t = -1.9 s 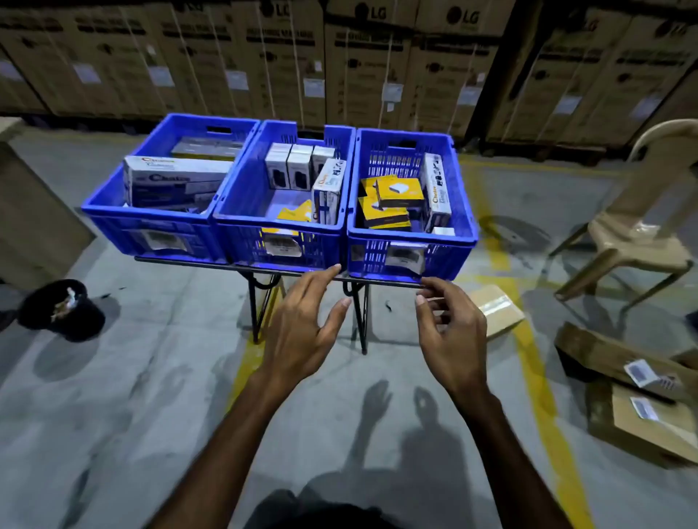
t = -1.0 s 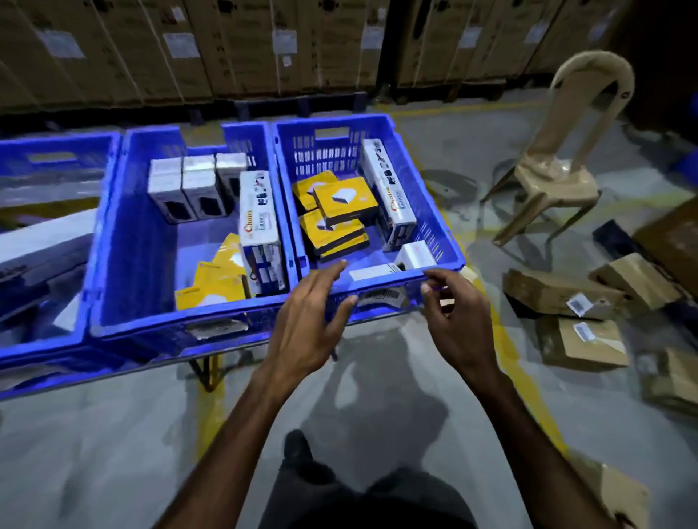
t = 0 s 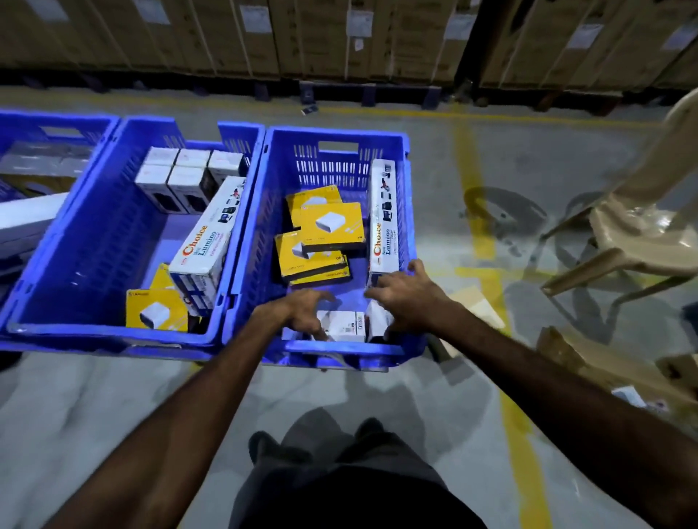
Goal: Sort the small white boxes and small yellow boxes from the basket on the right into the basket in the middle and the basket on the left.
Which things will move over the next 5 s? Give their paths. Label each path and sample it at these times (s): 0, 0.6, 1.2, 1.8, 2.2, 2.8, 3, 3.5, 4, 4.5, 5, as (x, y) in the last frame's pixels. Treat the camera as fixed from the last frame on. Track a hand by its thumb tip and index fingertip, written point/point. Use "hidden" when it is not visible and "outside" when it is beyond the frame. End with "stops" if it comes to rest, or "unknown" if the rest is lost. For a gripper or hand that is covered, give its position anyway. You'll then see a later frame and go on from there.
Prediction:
small white charger box: (341, 325) (325, 311) (238, 239) (53, 236) (88, 212) (130, 215) stops
small white charger box: (380, 320) (374, 294) (337, 240) (214, 222) (193, 200) (188, 212) (196, 214) stops
small yellow box: (332, 226) (332, 226) (332, 226) (332, 226) (332, 226) (332, 226) (332, 226) (332, 226) (332, 226) (326, 224) (313, 198)
left hand: (327, 341)/(334, 297) (308, 326)/(309, 288) (223, 273)/(260, 262) (22, 262)/(92, 270) (66, 214)/(96, 233) (91, 241)/(113, 246) (109, 260)/(124, 263) (219, 277)/(181, 238) (227, 274)/(187, 233) (285, 263)/(279, 219) (290, 236)/(270, 218)
right hand: (388, 333)/(371, 292) (369, 313)/(363, 271) (374, 247)/(353, 246) (219, 229)/(211, 241) (137, 188)/(176, 180) (147, 198)/(159, 189) (191, 224)/(199, 215) (241, 279)/(240, 270) (308, 239)/(315, 228) (333, 254)/(325, 196) (302, 210)/(323, 180)

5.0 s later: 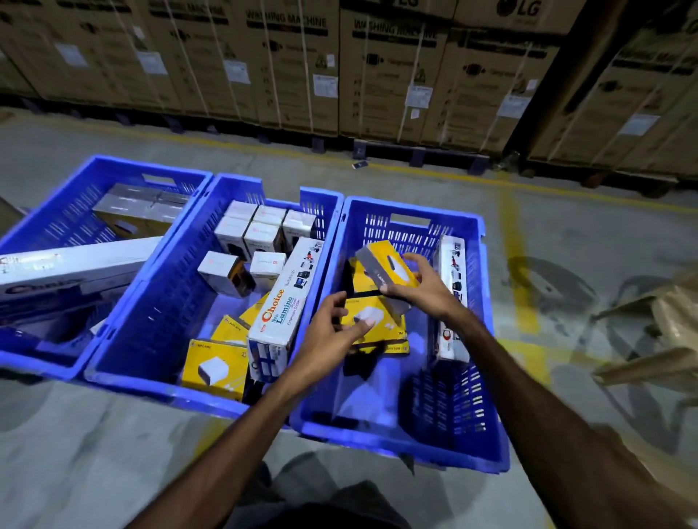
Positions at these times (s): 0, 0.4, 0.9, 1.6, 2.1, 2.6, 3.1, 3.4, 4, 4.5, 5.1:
small yellow box: (387, 273) (371, 273) (327, 277) (286, 280) (224, 276) (49, 288) (52, 213) (77, 237) stops
small yellow box: (372, 320) (371, 320) (371, 320) (367, 315) (311, 267) (166, 257) (119, 204) (118, 226) stops
small yellow box: (362, 276) (362, 276) (362, 276) (362, 276) (362, 276) (362, 276) (362, 276) (362, 276) (362, 276) (362, 276) (383, 271)
small yellow box: (387, 348) (387, 348) (387, 348) (387, 348) (387, 348) (387, 348) (387, 348) (387, 348) (387, 348) (387, 348) (372, 330)
left hand: (373, 318)/(350, 293) (393, 322)/(358, 269) (303, 300)/(305, 287) (257, 308)/(268, 307) (182, 314)/(191, 309) outside outside (5, 216)/(6, 209) (101, 272)/(106, 260) (297, 336)/(304, 324) (365, 279)/(370, 269)
right hand: (380, 287)/(400, 256) (365, 285)/(372, 272) (359, 324)/(394, 297) (366, 340)/(374, 301) (329, 267)/(269, 286) (132, 270)/(146, 269) (87, 193)/(103, 186) (102, 216)/(107, 195) (186, 270)/(183, 265) (356, 330)/(352, 324) (376, 342)/(377, 306)

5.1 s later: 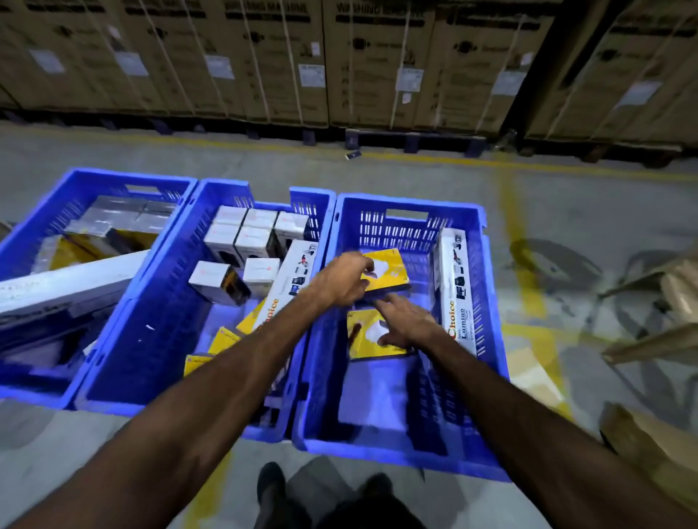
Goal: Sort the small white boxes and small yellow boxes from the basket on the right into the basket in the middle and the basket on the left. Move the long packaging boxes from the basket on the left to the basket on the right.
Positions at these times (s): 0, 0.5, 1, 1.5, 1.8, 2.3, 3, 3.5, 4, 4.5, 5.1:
small yellow box: (382, 269) (382, 272) (384, 284) (397, 285) (361, 232) (76, 278) (61, 250) (92, 275) stops
small yellow box: (374, 333) (370, 334) (371, 349) (402, 333) (390, 291) (163, 275) (16, 359) outside stops
long Choice extension socket box: (65, 292) (65, 292) (65, 292) (65, 292) (65, 292) (65, 292) (65, 292) (70, 290) (58, 290) (66, 257) (268, 265)
left hand: (363, 281)/(368, 269) (373, 279)/(368, 262) (369, 301)/(373, 265) (384, 298)/(376, 283) (354, 256)/(342, 242) (52, 302)/(33, 289) (21, 233)/(21, 224) outside outside outside (157, 312)/(138, 295)
right hand: (379, 345)/(377, 307) (394, 354)/(378, 308) (386, 356)/(394, 329) (406, 334)/(427, 355) (401, 301)/(400, 319) (159, 281)/(176, 293) outside (98, 288)/(91, 287) (65, 305)/(65, 302) (5, 276)/(53, 258) (243, 276)/(254, 278)

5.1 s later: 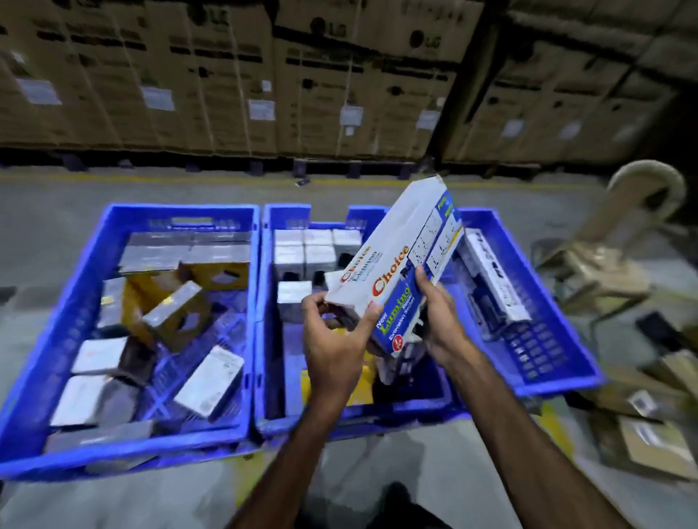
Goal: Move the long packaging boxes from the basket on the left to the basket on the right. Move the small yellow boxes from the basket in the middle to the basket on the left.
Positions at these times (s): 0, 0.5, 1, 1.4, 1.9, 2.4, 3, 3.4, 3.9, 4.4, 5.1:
long Choice extension socket box: (398, 265) (466, 263) (468, 285) stops
long Choice extension socket box: (401, 360) (401, 360) (401, 360) (401, 360) (401, 360) (425, 301) (397, 299) (393, 281) (454, 249) (443, 288) (436, 292)
left hand: (377, 306)/(339, 298) (517, 303)/(473, 290) (498, 333)/(466, 317) (509, 331)/(481, 312) (433, 349)/(427, 338) (440, 352)/(398, 319) (395, 321)/(368, 311) (335, 325)/(343, 319) (412, 318)/(422, 323) (398, 343)/(402, 350) (373, 345)/(372, 347)
right hand: (413, 271)/(403, 275) (503, 269)/(474, 290) (505, 305)/(500, 307) (515, 316)/(514, 318) (458, 324)/(460, 327) (441, 336)/(438, 334) (450, 340)/(445, 337) (409, 321)/(411, 294) (455, 291)/(474, 258) (443, 330)/(452, 312) (447, 319)/(444, 310)

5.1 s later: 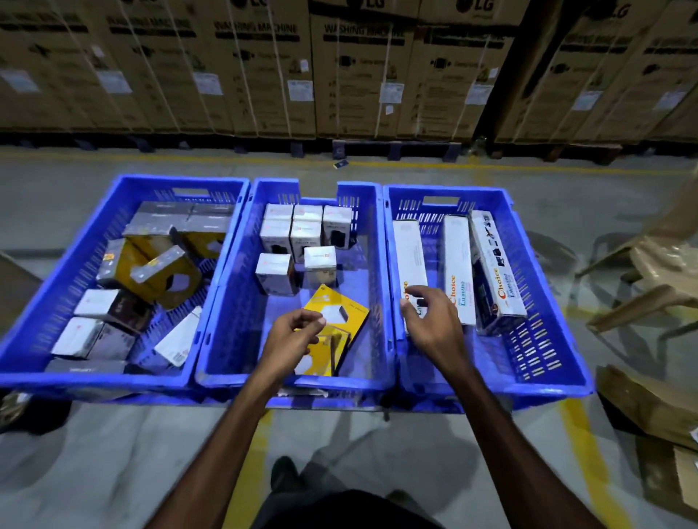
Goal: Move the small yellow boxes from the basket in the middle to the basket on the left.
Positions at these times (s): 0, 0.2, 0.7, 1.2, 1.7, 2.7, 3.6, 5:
small yellow box: (310, 359) (310, 359) (310, 359) (295, 358) (280, 318) (159, 301) (194, 317) (194, 317)
small yellow box: (334, 342) (334, 342) (334, 342) (309, 326) (305, 282) (193, 285) (219, 255) (219, 255)
small yellow box: (336, 313) (336, 313) (336, 313) (336, 313) (336, 313) (336, 313) (336, 313) (292, 271)
left hand: (321, 319)/(322, 321) (297, 318)/(296, 319) (288, 347)/(286, 320) (274, 360)/(279, 338) (258, 315)/(255, 298) (107, 312)/(117, 294) (250, 309)/(251, 303) (283, 290)/(278, 282)
right hand: (404, 301)/(407, 292) (358, 308)/(359, 303) (331, 324)/(331, 310) (337, 345)/(342, 349) (324, 278)/(330, 285) (190, 270)/(191, 265) (322, 308)/(321, 310) (279, 278)/(287, 280)

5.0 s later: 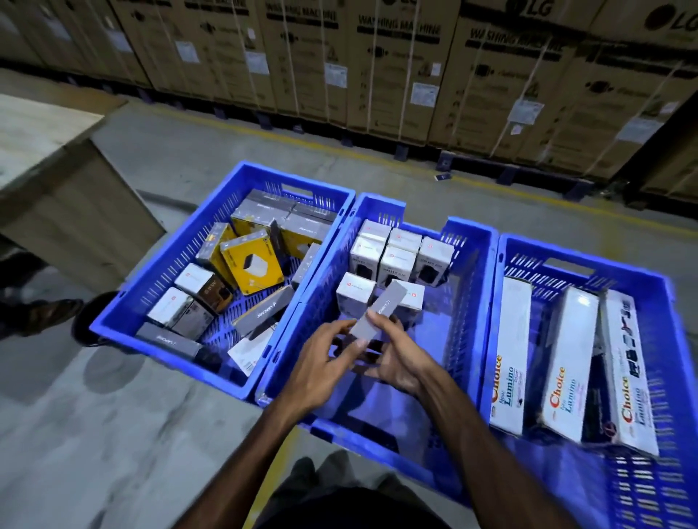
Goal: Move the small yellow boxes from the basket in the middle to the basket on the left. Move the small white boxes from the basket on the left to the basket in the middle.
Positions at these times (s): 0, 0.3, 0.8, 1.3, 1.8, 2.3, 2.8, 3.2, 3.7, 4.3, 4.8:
small yellow box: (377, 313) (337, 283) (245, 264) (233, 275) stops
small white charger box: (180, 312) (180, 312) (180, 312) (187, 307) (195, 303) (203, 305) (185, 285) (287, 297) (342, 344) (347, 335) (347, 335)
small white charger box: (203, 286) (203, 286) (203, 286) (203, 286) (203, 286) (199, 282) (195, 252) (323, 283) (388, 360) (385, 352) (385, 352)
left hand: (365, 339)/(360, 322) (323, 318)/(312, 289) (224, 281)/(215, 268) (188, 297)/(188, 280) (172, 315)/(160, 309) (178, 314)/(167, 306) (165, 295)/(152, 283) (264, 288)/(258, 268) (346, 316)/(351, 290) (206, 335)/(212, 315) (167, 306)/(175, 298)
right hand: (361, 317)/(367, 314) (324, 287)/(333, 280) (279, 307)/(279, 315) (246, 317)/(249, 320) (175, 301)/(184, 285) (196, 299)/(201, 272) (180, 265)/(198, 242) (329, 279)/(348, 266) (388, 323)/(409, 315) (234, 327)/(239, 314) (237, 349)/(232, 342)

